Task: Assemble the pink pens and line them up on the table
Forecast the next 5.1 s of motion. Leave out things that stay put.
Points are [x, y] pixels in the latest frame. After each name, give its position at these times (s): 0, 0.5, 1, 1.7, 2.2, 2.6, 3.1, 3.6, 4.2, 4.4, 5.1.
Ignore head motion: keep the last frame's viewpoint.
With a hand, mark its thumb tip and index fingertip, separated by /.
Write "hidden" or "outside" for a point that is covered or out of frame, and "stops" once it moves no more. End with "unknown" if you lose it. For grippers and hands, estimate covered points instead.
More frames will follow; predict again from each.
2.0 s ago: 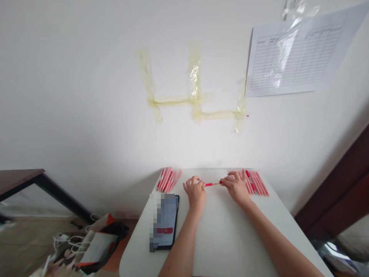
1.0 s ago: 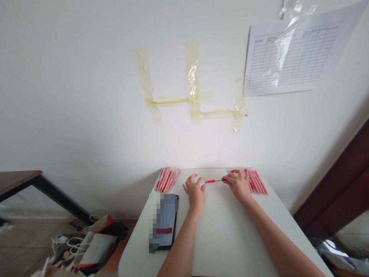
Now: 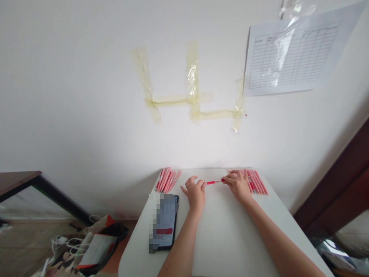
left hand: [203, 185]/[206, 185] [204, 185]/[206, 185] [204, 186]/[207, 185] [203, 185]/[206, 184] [201, 185]/[203, 184] [198, 186]/[199, 186] [192, 187]/[194, 184] stops

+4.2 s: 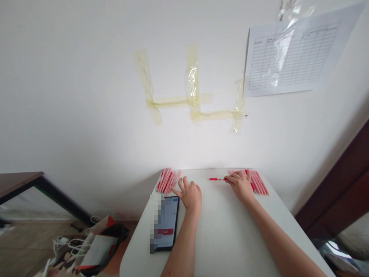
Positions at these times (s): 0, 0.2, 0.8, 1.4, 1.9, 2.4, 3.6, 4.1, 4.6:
left hand: [195, 186]/[195, 186] [195, 186]/[194, 186] [194, 186]/[194, 186] [201, 186]/[202, 182] [204, 187]/[206, 185] [199, 184]/[201, 183] [192, 188]/[193, 188] [192, 189]/[193, 188] [192, 186]/[193, 183]

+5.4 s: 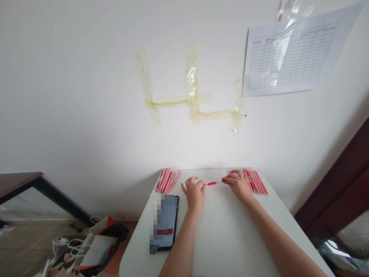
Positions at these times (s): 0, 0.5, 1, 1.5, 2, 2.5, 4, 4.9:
clear pen barrel with red end: [220, 182] [226, 177] [225, 176] [225, 176] [224, 176] [224, 177] [223, 178] [213, 192]
red pen grip: [212, 183] [218, 177] [217, 176] [217, 176] [217, 176] [216, 177] [206, 188] [205, 186]
red ink refill: hidden [202, 180] [194, 179] [201, 183] stops
left hand: [204, 187]/[206, 186] [194, 185]/[197, 182] [190, 185]/[192, 185] [197, 191]/[198, 190] [196, 192]/[196, 190] [199, 189]/[199, 187] [206, 189]/[205, 190] [206, 189]/[204, 189]
right hand: [225, 180]/[221, 180] [232, 176]/[228, 175] [231, 176]/[228, 175] [231, 177]/[228, 175] [231, 177]/[227, 175] [230, 177]/[227, 176] [229, 178]/[226, 178] [220, 186]/[216, 187]

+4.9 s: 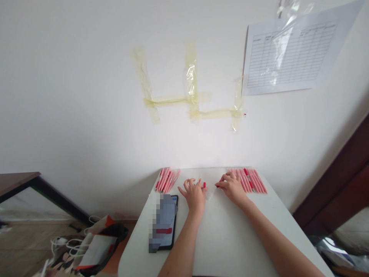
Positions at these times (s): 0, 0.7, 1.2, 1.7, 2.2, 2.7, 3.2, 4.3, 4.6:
clear pen barrel with red end: [213, 191] [217, 186] [215, 187] [215, 186] [214, 187] [214, 182] stops
left hand: [205, 188]/[203, 188] [204, 188]/[203, 187] [203, 188]/[203, 187] [203, 188]/[203, 186] [199, 186]/[198, 184] [186, 186]/[188, 185] [190, 186]/[191, 182] stops
right hand: [220, 185]/[215, 186] [218, 185]/[213, 185] [217, 187]/[212, 184] [217, 187]/[212, 184] [219, 185]/[213, 180] [221, 183]/[217, 184] [221, 184]/[218, 184] [205, 192]/[199, 190] [204, 195]/[196, 193]

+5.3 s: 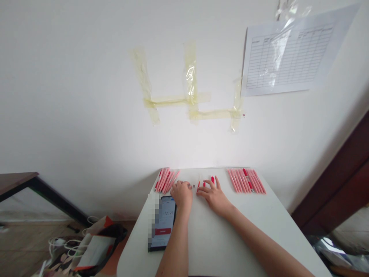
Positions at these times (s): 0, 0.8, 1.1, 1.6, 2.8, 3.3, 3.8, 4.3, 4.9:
red ink refill: [199, 185] [200, 191] [200, 191] [200, 191] [199, 185] [204, 184] stops
left hand: [189, 187]/[189, 185] [189, 187]/[189, 185] [188, 187]/[189, 186] [187, 185]/[188, 184] [199, 186]/[200, 185] [203, 187]/[204, 185] [204, 187]/[205, 186] stops
right hand: [204, 195]/[195, 194] [203, 195]/[197, 195] [203, 194]/[198, 197] [204, 192]/[198, 194] [215, 183]/[209, 182] [214, 184]/[209, 183] [213, 185]/[207, 184] [212, 185]/[208, 184] [214, 183]/[214, 184]

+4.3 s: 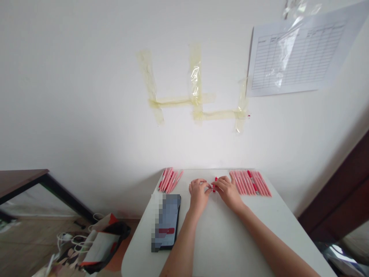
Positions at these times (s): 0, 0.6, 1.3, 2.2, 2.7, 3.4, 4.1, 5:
clear pen barrel with red end: [216, 180] [216, 180] [216, 180] [217, 187] [218, 187] [219, 186] [223, 176] [222, 177]
red ink refill: [209, 187] [210, 186] [206, 182] [202, 181] [202, 181] stops
left hand: [210, 190]/[211, 189] [208, 188]/[210, 187] [200, 186]/[202, 185] stops
right hand: [216, 186]/[211, 185] [217, 184]/[217, 185] [220, 184]/[217, 178] [219, 189]/[215, 191] [220, 188]/[216, 193] [222, 183]/[219, 183] [231, 176]/[227, 174] [231, 177]/[226, 175]

